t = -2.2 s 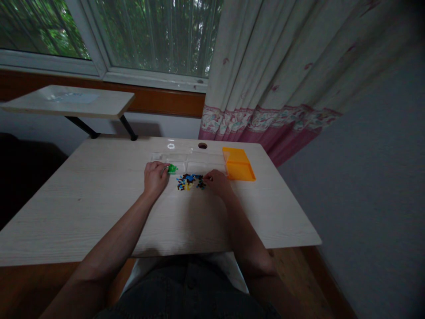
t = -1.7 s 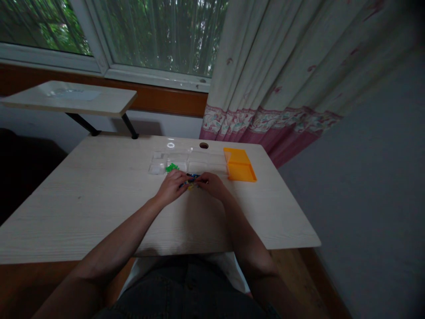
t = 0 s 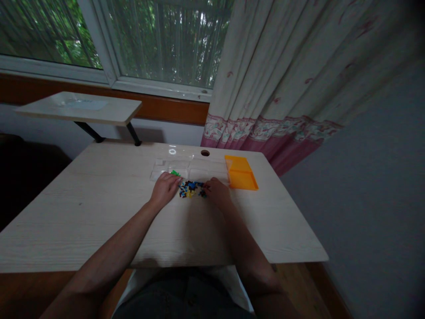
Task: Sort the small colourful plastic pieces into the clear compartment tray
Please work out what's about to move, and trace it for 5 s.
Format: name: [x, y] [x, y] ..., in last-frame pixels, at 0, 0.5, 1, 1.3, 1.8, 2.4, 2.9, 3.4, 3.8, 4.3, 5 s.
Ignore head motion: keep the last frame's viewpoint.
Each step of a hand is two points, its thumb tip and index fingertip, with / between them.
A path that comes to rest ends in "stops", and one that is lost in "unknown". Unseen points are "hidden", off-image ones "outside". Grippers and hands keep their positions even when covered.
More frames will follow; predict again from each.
left hand: [180, 181]/[183, 179] [176, 178]/[179, 177] [169, 175]/[173, 171] [187, 188]/[191, 182] [188, 190]/[192, 185] [180, 180]/[180, 179] [174, 176]/[172, 176] [169, 175]/[171, 171] [171, 176]/[173, 172] [179, 190]/[179, 187] [176, 184]/[175, 185]
right hand: [205, 188]/[204, 188] [204, 187]/[202, 189] [203, 184]/[202, 184] [194, 185]/[193, 187] [192, 186]/[190, 189] [209, 187]/[209, 188] [210, 191]/[208, 190] [208, 184]/[207, 184] [206, 183]/[204, 184] stops

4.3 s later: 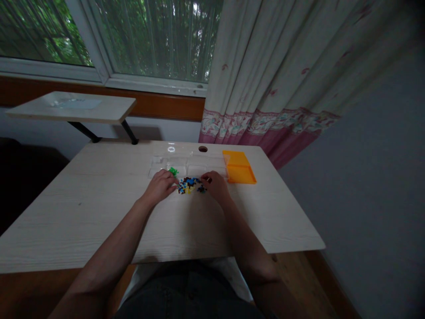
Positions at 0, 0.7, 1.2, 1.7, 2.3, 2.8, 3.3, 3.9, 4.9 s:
left hand: [177, 186]/[178, 184] [174, 180]/[173, 182] [167, 183]/[165, 184] [171, 184]/[166, 183] [174, 184]/[169, 185] [174, 180]/[170, 184] [170, 172]/[168, 174] [188, 186]/[186, 182] [183, 183]/[187, 178]
right hand: [203, 180]/[202, 180] [202, 180]/[201, 180] [203, 180]/[202, 180] [203, 180]/[202, 180] [201, 181]/[201, 181] [202, 180]/[201, 181] [202, 181]/[201, 181] [190, 181]/[190, 186] [190, 181]/[187, 181]

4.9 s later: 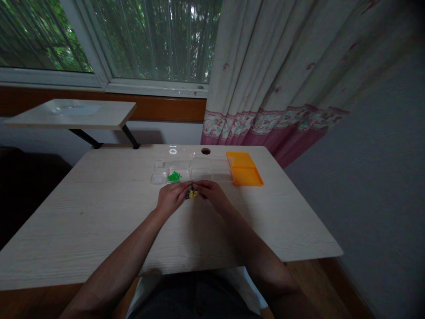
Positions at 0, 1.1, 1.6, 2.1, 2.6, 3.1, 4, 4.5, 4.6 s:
left hand: [187, 188]/[191, 183] [176, 178]/[179, 173] [177, 179]/[181, 175] [177, 180]/[181, 176] [186, 186]/[191, 182] [192, 191]/[193, 186] [171, 177]/[175, 171] [180, 191]/[185, 188] [180, 191]/[184, 190]
right hand: [195, 186]/[191, 186] [210, 188]/[210, 190] [212, 197]/[207, 196] [211, 195]/[209, 194] [204, 185]/[203, 187] [194, 187]/[193, 190] [208, 176]/[203, 177] [214, 185]/[209, 185] [213, 186]/[209, 187]

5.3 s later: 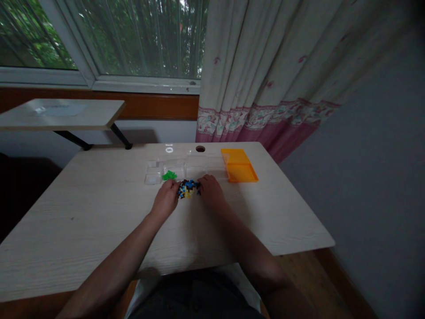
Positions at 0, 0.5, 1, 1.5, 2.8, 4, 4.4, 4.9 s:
left hand: [177, 190]/[183, 184] [178, 191]/[185, 181] [178, 191]/[185, 181] [179, 190]/[187, 181] [188, 199]/[186, 183] [178, 186]/[183, 183] [180, 190]/[187, 186] [181, 189]/[184, 187]
right hand: [203, 185]/[198, 182] [197, 186]/[193, 182] [195, 185]/[190, 182] [198, 187]/[192, 183] [204, 184]/[197, 181] [193, 190]/[191, 189] stops

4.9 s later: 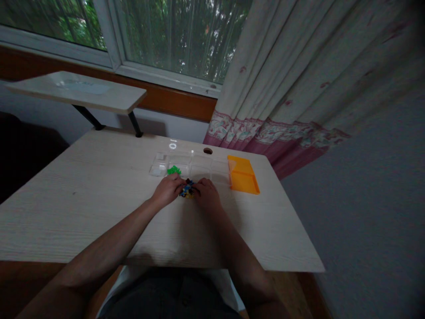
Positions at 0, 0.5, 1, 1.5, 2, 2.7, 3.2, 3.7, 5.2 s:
left hand: [183, 186]/[186, 185] [184, 185]/[186, 186] [186, 185]/[187, 185] [181, 179]/[184, 178] [178, 179]/[181, 177] [183, 189]/[187, 187] [185, 190]/[188, 187] [186, 188]/[187, 187] [179, 184]/[184, 183]
right hand: [194, 190]/[192, 188] [194, 189]/[191, 188] [192, 187]/[190, 186] [200, 181]/[197, 182] [212, 176]/[211, 176] [214, 176]/[211, 176] [212, 176]/[210, 176] [209, 177]/[207, 178] [211, 177]/[209, 175]

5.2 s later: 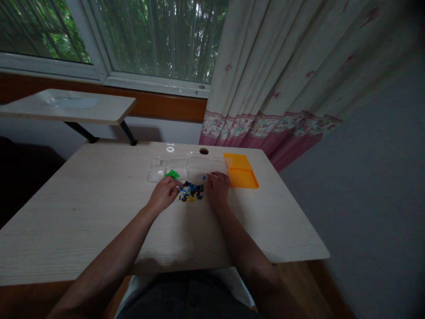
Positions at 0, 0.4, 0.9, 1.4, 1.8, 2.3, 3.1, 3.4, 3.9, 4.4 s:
right hand: [209, 177]/[207, 175] [212, 176]/[209, 173] [211, 177]/[208, 175] [210, 177]/[207, 175] [210, 177]/[208, 175] [210, 177]/[208, 176] [210, 177]/[207, 176] [204, 180]/[201, 178] [187, 191]/[186, 189] [187, 192]/[185, 188]

